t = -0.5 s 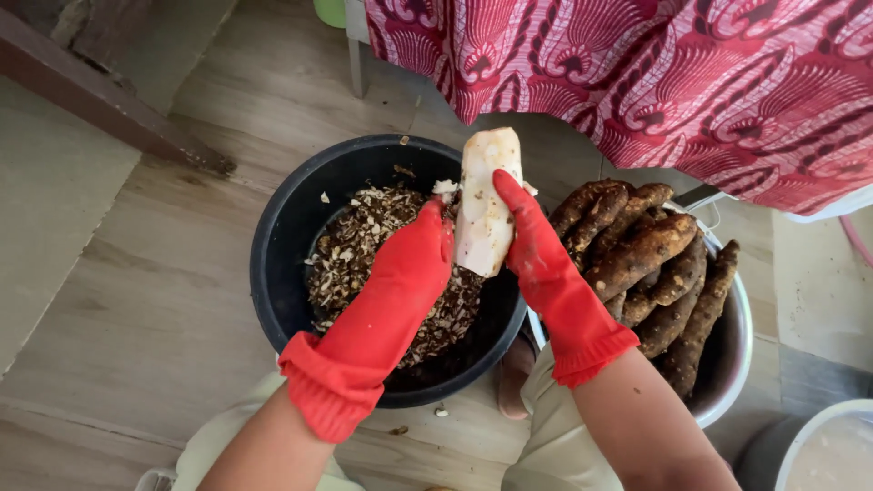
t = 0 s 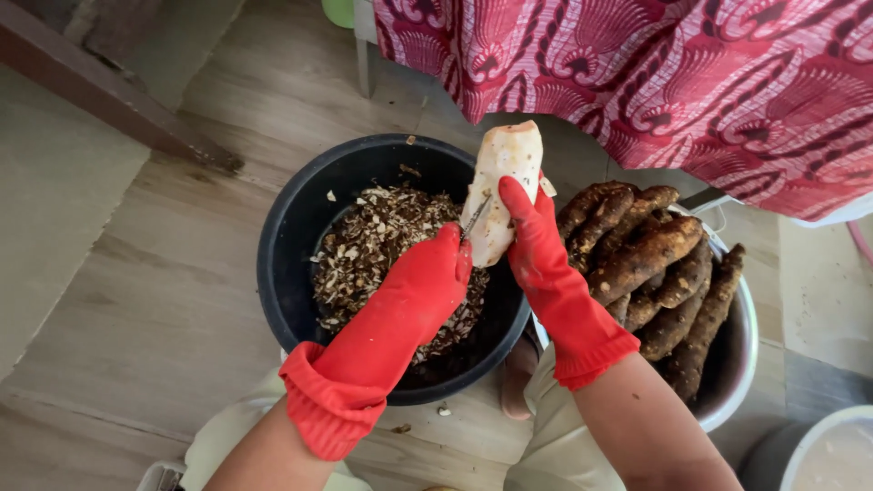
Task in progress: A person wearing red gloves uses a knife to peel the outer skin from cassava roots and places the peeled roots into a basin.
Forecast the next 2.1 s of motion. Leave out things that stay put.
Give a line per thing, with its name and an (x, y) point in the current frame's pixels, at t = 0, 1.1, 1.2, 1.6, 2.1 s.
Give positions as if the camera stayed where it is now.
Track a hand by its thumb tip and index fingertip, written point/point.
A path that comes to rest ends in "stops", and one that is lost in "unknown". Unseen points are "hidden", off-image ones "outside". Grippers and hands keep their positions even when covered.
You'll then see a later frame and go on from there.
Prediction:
peeled white cassava root: (498, 192) (495, 209) (489, 212) stops
yellow-handled knife: (471, 224) (464, 237) (465, 241) (464, 252) (476, 235)
left hand: (461, 243)/(453, 231) (436, 259)/(451, 218) (434, 264)/(451, 224) (434, 272)/(448, 236) (461, 252)/(454, 228)
right hand: (495, 179)/(519, 160) (523, 185)/(482, 188) (517, 187)/(480, 191) (503, 191)/(472, 202) (492, 193)/(476, 207)

